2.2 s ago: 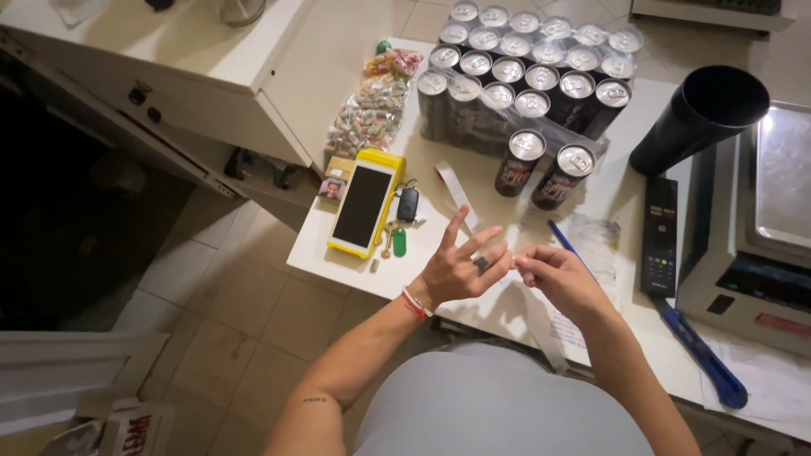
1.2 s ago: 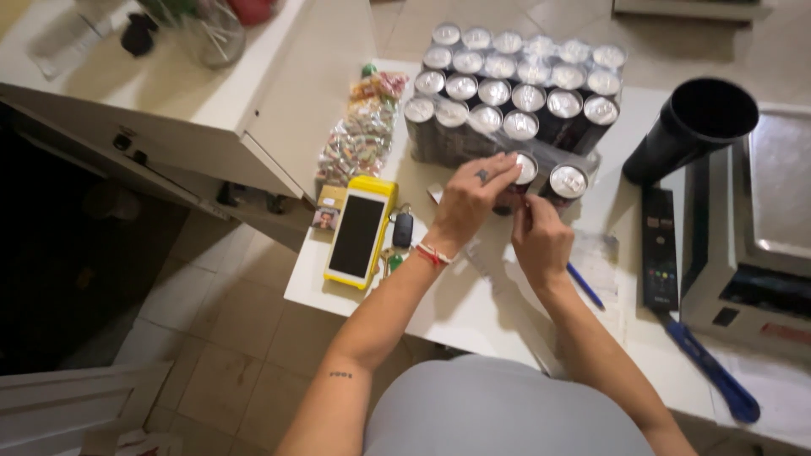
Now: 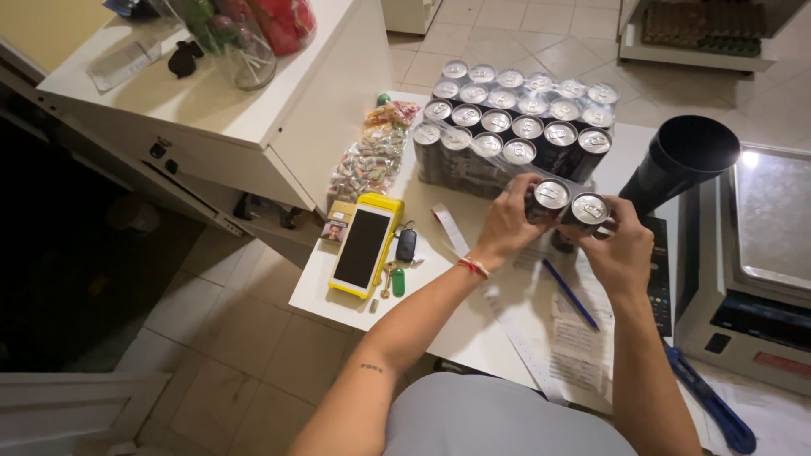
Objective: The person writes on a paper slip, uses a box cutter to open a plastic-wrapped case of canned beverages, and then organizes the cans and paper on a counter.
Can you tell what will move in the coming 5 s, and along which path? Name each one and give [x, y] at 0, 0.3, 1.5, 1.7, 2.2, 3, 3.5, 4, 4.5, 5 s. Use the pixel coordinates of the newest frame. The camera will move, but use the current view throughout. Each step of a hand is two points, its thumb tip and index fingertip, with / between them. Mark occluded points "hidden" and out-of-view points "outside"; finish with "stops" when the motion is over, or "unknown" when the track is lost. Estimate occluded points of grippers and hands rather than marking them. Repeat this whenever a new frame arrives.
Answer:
black drink can: [545, 203] [558, 205] [563, 211] stops
black drink can: [582, 218] [594, 218] stops
black drink can: [558, 144] [558, 144] [565, 143] [560, 127] [496, 245] [544, 243] [546, 241] stops
black drink can: [587, 153] [587, 153] [594, 143] [628, 137] [576, 266] [606, 263] [601, 257] [603, 258] [590, 256] [587, 256]
left hand: [562, 220]/[544, 182] [572, 223]/[559, 182] [558, 156]/[584, 92] [542, 146]/[575, 69] [495, 265]/[505, 203] [528, 253]/[567, 198] [545, 261]/[567, 195] [564, 258]/[555, 192] [547, 277]/[536, 221] [543, 274]/[528, 223]
right hand: [560, 227]/[600, 199] [571, 229]/[611, 200] [588, 156]/[603, 115] [617, 159]/[653, 96] [570, 288]/[573, 241] [600, 283]/[605, 237] [576, 249]/[629, 242] [571, 273]/[611, 257] [555, 279]/[594, 269] [548, 276]/[597, 269]

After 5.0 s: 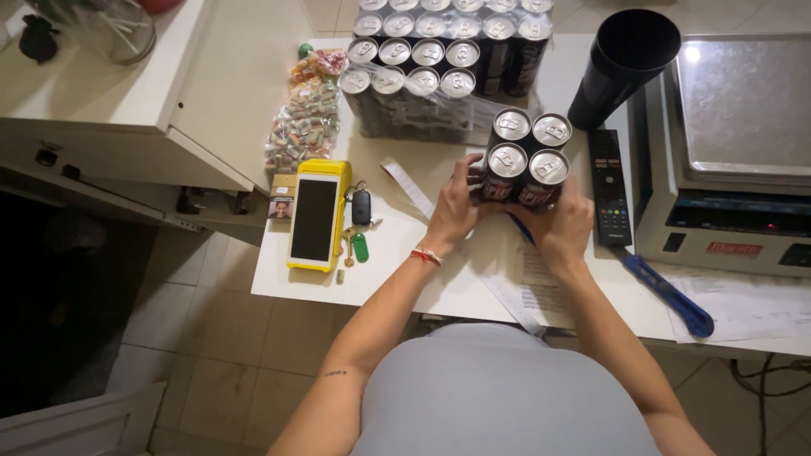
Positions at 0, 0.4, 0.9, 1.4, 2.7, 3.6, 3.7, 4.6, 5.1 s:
long white label strip: [469, 252] [469, 252] [470, 267] [471, 271] [504, 286] [484, 265] [484, 265] [461, 261] [459, 263]
left hand: [502, 205]/[478, 156] [500, 205]/[479, 155] [467, 263]/[467, 233] [475, 262]/[466, 252] [518, 267]/[512, 263] [542, 185]/[540, 165] [540, 181]/[542, 165] [465, 262]/[455, 241] [459, 255]/[453, 252]
right hand: [506, 206]/[554, 189] [504, 210]/[555, 188] [493, 273]/[504, 261] [481, 279]/[488, 265] [519, 261]/[515, 258] [538, 198]/[550, 195] [538, 196]/[554, 195] [475, 277]/[473, 245] [469, 281]/[464, 252]

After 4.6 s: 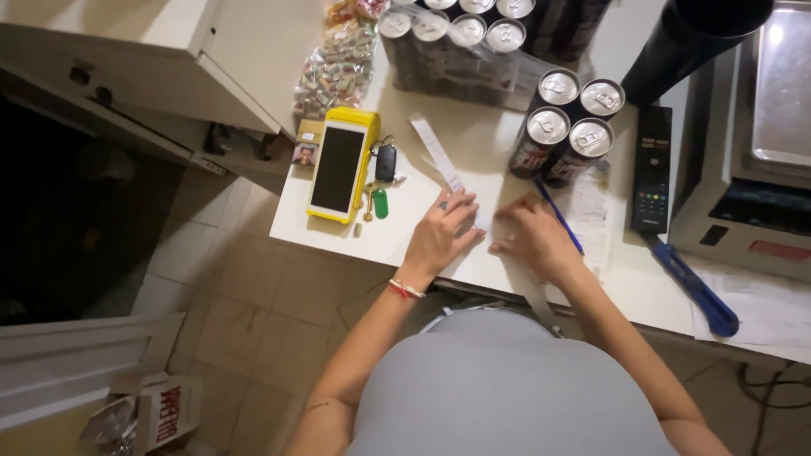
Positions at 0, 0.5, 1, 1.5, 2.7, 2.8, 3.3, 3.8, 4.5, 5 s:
blue pen: [559, 217] [559, 217] [559, 217] [559, 217] [559, 217] [559, 217] [559, 217] [546, 186] [600, 232] [618, 240]
left hand: [487, 231]/[479, 208] [482, 222]/[477, 219] [483, 207]/[475, 212] [512, 233]/[509, 234] [500, 174]/[515, 142] [507, 158]/[527, 126] [534, 146]/[551, 126] [546, 159]/[553, 128] [545, 159]/[556, 126] [541, 165]/[553, 127]
right hand: [495, 247]/[498, 215] [488, 251]/[487, 221] [490, 249]/[489, 214] [517, 232]/[515, 236] [526, 186]/[533, 166] [527, 183]/[536, 164] [529, 179]/[535, 162] [542, 193]/[545, 193] [607, 251]/[611, 264] [618, 252]/[630, 245]

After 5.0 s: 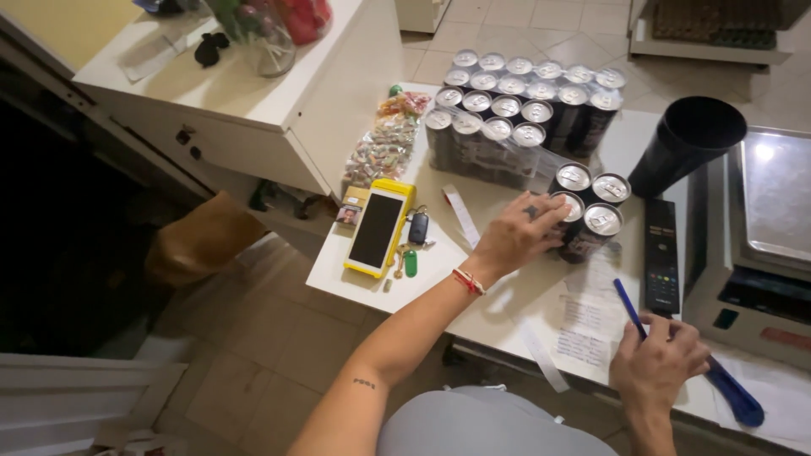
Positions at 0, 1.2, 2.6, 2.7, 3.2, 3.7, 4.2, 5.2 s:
black drink can: [535, 115] [535, 115] [530, 111] [530, 111] [564, 113] [635, 257] [575, 283] [570, 279]
black drink can: [525, 144] [525, 144] [519, 134] [519, 134] [528, 119] [537, 131] [511, 188] [536, 255]
blue pen: [631, 312] [598, 308] stops
left hand: [558, 241]/[568, 209] [449, 256]/[451, 247] [525, 116]/[539, 106] [526, 119]/[541, 107] [523, 118]/[539, 116] [523, 125]/[540, 127] [500, 200]/[520, 161] [526, 269]/[536, 239]
right hand: [633, 328]/[643, 322] [542, 129]/[545, 126] [485, 137]/[530, 92] [480, 140]/[529, 95] [545, 116]/[593, 57] [646, 230]/[691, 190] [561, 282]/[609, 252] [568, 299]/[563, 253]

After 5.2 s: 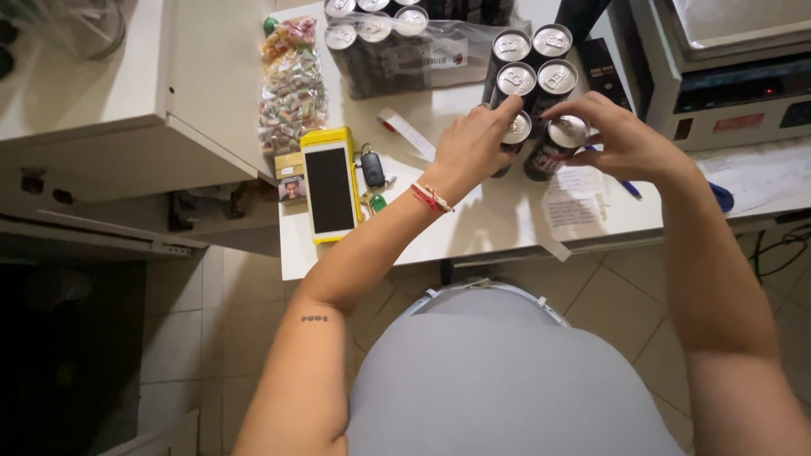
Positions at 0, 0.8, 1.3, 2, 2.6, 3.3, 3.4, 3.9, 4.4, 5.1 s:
black drink can: [556, 144] [542, 124] [542, 124] [542, 124] [549, 120] [551, 118] [551, 118] [553, 116] [544, 120] [544, 120]
long white label strip: [488, 190] [488, 190] [465, 193] [471, 194] [450, 162] [450, 162] [450, 162] [450, 162] [460, 188] [456, 191]
left hand: [509, 154]/[509, 117] [477, 167]/[465, 136] [472, 185]/[457, 179] [476, 188]/[471, 175] [525, 143]/[542, 113] [551, 120]/[547, 106] [552, 121]/[547, 107] [555, 124]/[547, 106] [462, 188]/[452, 168] [445, 168]/[444, 170]
right hand: [564, 165]/[544, 119] [536, 141]/[547, 124] [474, 187]/[474, 175] [483, 183]/[488, 185] [544, 160]/[547, 153] [553, 145]/[550, 152] [553, 143]/[551, 151] [559, 128]/[570, 127] [478, 191]/[480, 181] [463, 189]/[461, 174]

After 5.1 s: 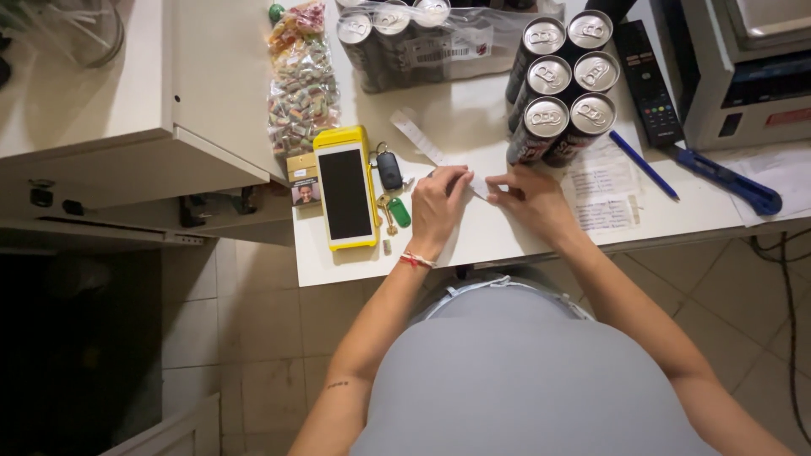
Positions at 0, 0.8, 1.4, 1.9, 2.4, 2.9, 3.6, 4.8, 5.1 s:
black drink can: [537, 44] [537, 44] [537, 44] [540, 44] [537, 46] [539, 40] [593, 18] outside outside
black drink can: [585, 37] [585, 37] [585, 37] [587, 36] [583, 37] [584, 33] [640, 2] outside outside
black drink can: [542, 82] [542, 82] [542, 82] [544, 80] [541, 83] [544, 80] [605, 57] [611, 26] [611, 26]
black drink can: [590, 77] [590, 77] [590, 77] [591, 76] [588, 79] [590, 75] [654, 42] [657, 22] [657, 22]
black drink can: [583, 127] [583, 127] [583, 127] [587, 123] [595, 125] [599, 115] [657, 83] [677, 66] [677, 66]
black drink can: [537, 130] [537, 130] [542, 128] [539, 127] [547, 128] [551, 122] [606, 101] [638, 58] [638, 58]
long white label strip: [479, 194] [510, 208] [491, 197] stops
left hand: [471, 175]/[469, 175] [519, 189]/[519, 168] [548, 150]/[554, 113] [548, 152]/[525, 96] [545, 154]/[509, 91] [543, 157]/[515, 45] [593, 131]/[565, 27] [443, 37]/outside [416, 25]/outside
right hand: [490, 195]/[486, 179] [525, 181]/[528, 180] [551, 157]/[554, 152] [556, 151]/[602, 121] [565, 152]/[607, 117] [569, 142]/[583, 68] [632, 124]/[631, 85] outside outside

